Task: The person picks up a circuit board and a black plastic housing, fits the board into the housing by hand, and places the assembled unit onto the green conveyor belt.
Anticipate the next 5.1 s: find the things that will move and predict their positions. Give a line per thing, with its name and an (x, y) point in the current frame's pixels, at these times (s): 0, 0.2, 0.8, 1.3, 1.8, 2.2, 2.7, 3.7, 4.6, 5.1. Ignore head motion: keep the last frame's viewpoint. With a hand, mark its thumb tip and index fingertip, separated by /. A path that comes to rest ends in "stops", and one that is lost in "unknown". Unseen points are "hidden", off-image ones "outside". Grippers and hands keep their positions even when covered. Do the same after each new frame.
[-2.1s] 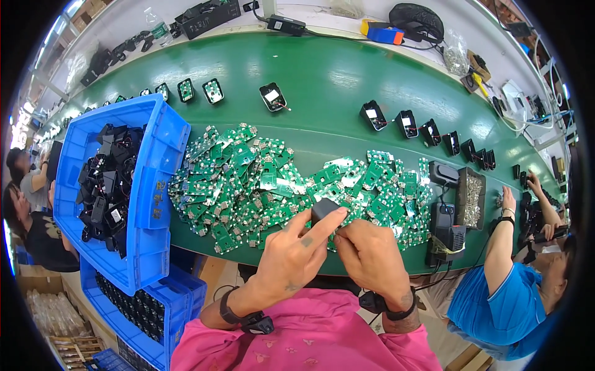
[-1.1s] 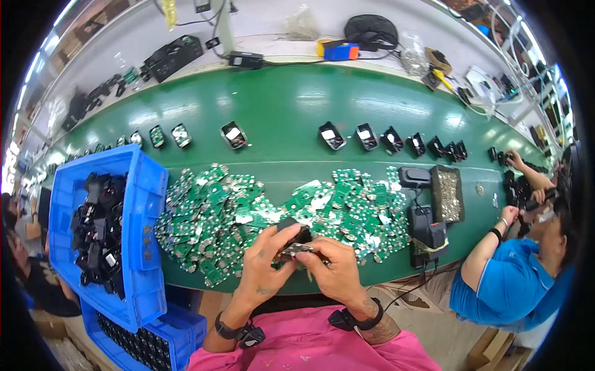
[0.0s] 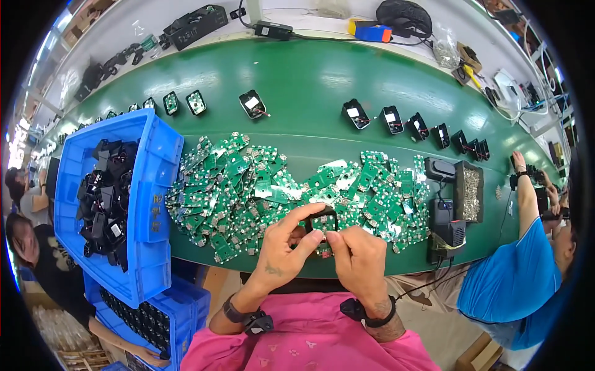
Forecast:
black plastic housing: (322, 223) (323, 222) (321, 223) (316, 217) (317, 214) (309, 220) (312, 231) (259, 96) stops
green circuit board: (324, 233) (323, 231) (321, 225) (316, 222) (316, 223) (309, 224) (310, 226) (259, 94) stops
black plastic housing: (252, 104) (252, 104) (252, 104) (252, 104) (252, 104) (252, 104) (252, 104) (252, 104) (293, 194) (318, 249)
green circuit board: hidden hidden hidden hidden hidden hidden hidden hidden (348, 173) (342, 218)
left hand: (316, 241)/(322, 209) (319, 232)/(322, 208) (317, 223)/(320, 204) (318, 223)/(318, 203) (317, 224)/(317, 202) (317, 230)/(317, 204) (314, 215)/(315, 220) (247, 121)/(228, 79) (283, 163)/(290, 156) (326, 237)/(338, 260)
right hand: (331, 236)/(337, 245) (329, 233)/(339, 242) (333, 222)/(335, 211) (330, 220)/(332, 195) (327, 223)/(329, 194) (325, 231)/(335, 194) (310, 252)/(323, 212) (345, 227)/(351, 210) (358, 183)/(362, 174) (350, 227)/(355, 217)

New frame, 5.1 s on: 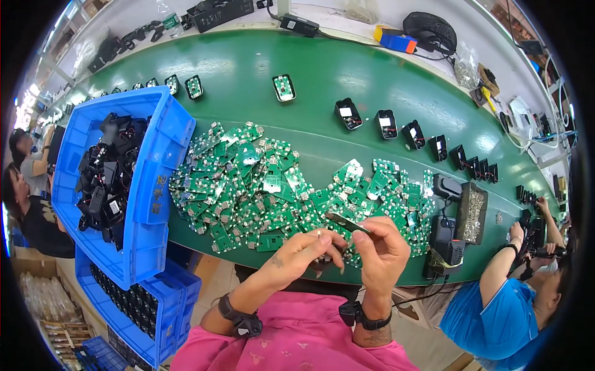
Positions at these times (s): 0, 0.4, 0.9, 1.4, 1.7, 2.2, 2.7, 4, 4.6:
black plastic housing: (325, 253) (321, 257) (312, 251) (316, 238) (314, 236) (322, 247) (323, 241) (392, 249) (399, 251)
green circuit board: (348, 224) (329, 243) (322, 247) (324, 248) (325, 245) (316, 254) (323, 254) (360, 266) hidden
left hand: (329, 240)/(339, 265) (337, 258)/(333, 271) (328, 272)/(328, 248) (337, 275)/(330, 221) (320, 251)/(323, 208) (316, 261)/(325, 225) (312, 266)/(322, 230) (348, 272)/(373, 246) (356, 269)/(387, 254)
right hand: (355, 233)/(361, 224) (343, 254)/(345, 245) (336, 261)/(334, 252) (340, 261)/(335, 254) (339, 260)/(335, 249) (323, 261)/(323, 253) (337, 260)/(339, 260) (370, 277)/(375, 276) (372, 271)/(376, 269)

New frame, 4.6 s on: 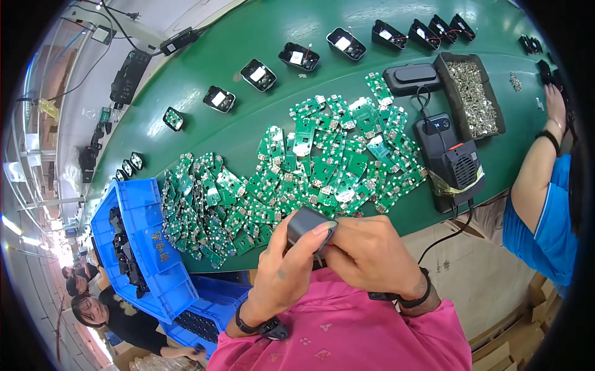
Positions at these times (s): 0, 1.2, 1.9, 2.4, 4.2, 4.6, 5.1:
black plastic housing: (310, 228) (258, 225) (215, 226) (202, 233) (161, 220) (143, 133) (123, 156)
green circuit board: hidden (266, 238) (215, 235) (200, 232) (160, 220) (143, 132) (123, 154)
black plastic housing: (219, 99) (219, 99) (219, 99) (219, 99) (219, 99) (219, 99) (184, 121)
left hand: (313, 248)/(323, 225) (272, 246)/(267, 219) (253, 239)/(243, 202) (244, 222)/(246, 203) (239, 215)/(229, 183) (195, 124)/(171, 106) (221, 121)/(197, 105)
right hand: (327, 247)/(329, 244) (279, 244)/(287, 247) (255, 226)/(273, 233) (252, 220)/(248, 196) (264, 243)/(246, 207) (291, 197)/(285, 172) (286, 150)/(284, 123)

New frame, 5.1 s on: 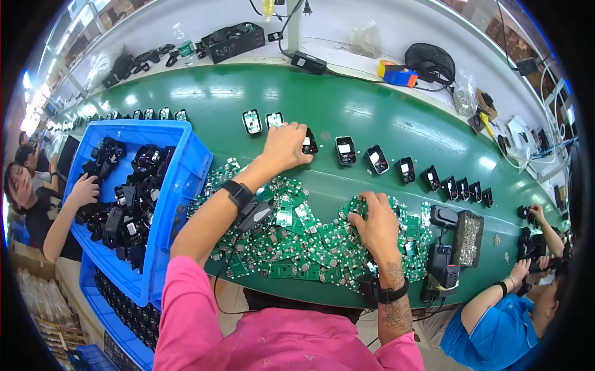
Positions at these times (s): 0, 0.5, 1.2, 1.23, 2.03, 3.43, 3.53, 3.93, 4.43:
black plastic housing: (306, 142) (319, 231) (314, 243) (312, 242) (319, 247) (320, 263) (320, 261) (319, 263) (313, 255)
green circuit board: hidden (365, 237) (326, 258) (325, 258) (320, 255) (316, 271) (316, 271) (315, 274) (310, 265)
left hand: (311, 160)/(300, 131) (323, 246)/(335, 227) (323, 263)/(330, 253) (321, 263)/(328, 250) (317, 262)/(317, 232) (312, 276)/(320, 244) (313, 277)/(321, 244) (312, 279)/(323, 247) (305, 269)/(311, 240)
right hand: (355, 218)/(365, 200) (367, 235)/(374, 228) (341, 251)/(343, 255) (339, 252)/(341, 257) (334, 256)/(333, 251) (327, 278)/(331, 279) (326, 280)/(331, 280) (326, 282)/(331, 281) (317, 271)/(319, 271)

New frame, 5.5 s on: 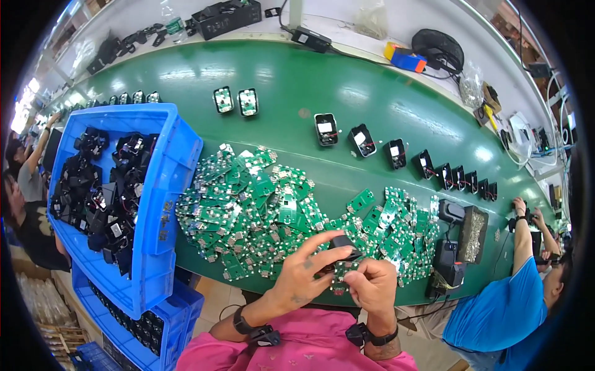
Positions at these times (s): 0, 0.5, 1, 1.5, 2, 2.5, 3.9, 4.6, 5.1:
black plastic housing: (343, 252) (344, 252) (346, 254) (308, 211) (282, 108) (272, 113) stops
green circuit board: (344, 274) (344, 259) (345, 257) (309, 212) (283, 107) (271, 111) stops
black plastic housing: (325, 129) (325, 129) (325, 129) (325, 129) (325, 129) (327, 125) (357, 243) (362, 253) (358, 250)
green circuit board: (361, 201) (361, 201) (361, 201) (361, 201) (361, 201) (351, 193) (351, 255) (347, 261) (345, 262)
left hand: (332, 266)/(350, 247) (323, 266)/(334, 234) (332, 256)/(330, 241) (292, 194)/(291, 183) (268, 100)/(259, 89) (311, 142)/(304, 107) (348, 270)/(343, 221) (344, 264)/(353, 233) (342, 266)/(345, 233)
right hand: (343, 272)/(351, 285) (345, 258)/(348, 267) (343, 255)/(352, 229) (328, 256)/(340, 221) (374, 220)/(377, 195) (365, 206)/(364, 194) (363, 248)/(360, 239) (356, 259)/(353, 253) (355, 272)/(355, 272)

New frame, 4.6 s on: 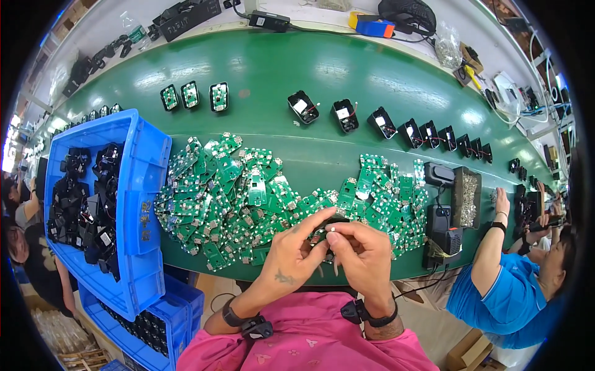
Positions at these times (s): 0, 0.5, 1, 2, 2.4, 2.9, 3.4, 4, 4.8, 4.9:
black plastic housing: (331, 229) (321, 224) (323, 236) (293, 233) (295, 237) (293, 232) (311, 235) (302, 232) (324, 237) (327, 243)
green circuit board: (323, 239) (318, 240) (323, 252) (296, 245) (285, 251) (287, 245) (299, 251) (297, 237) (316, 252) hidden
left hand: (324, 243)/(328, 208) (318, 245)/(315, 209) (314, 256)/(329, 225) (298, 254)/(286, 218) (296, 254)/(280, 221) (287, 242)/(288, 223) (299, 245)/(301, 220) (289, 234)/(287, 215) (307, 244)/(311, 221) (308, 242)/(312, 219)
right hand: (334, 237)/(330, 231) (333, 251)/(333, 250) (331, 263)/(333, 262) (315, 248)/(319, 240) (289, 260)/(295, 252) (293, 251)/(300, 252) (302, 257)/(300, 263) (311, 240)/(318, 240) (319, 244)/(327, 218) (320, 243)/(327, 219)

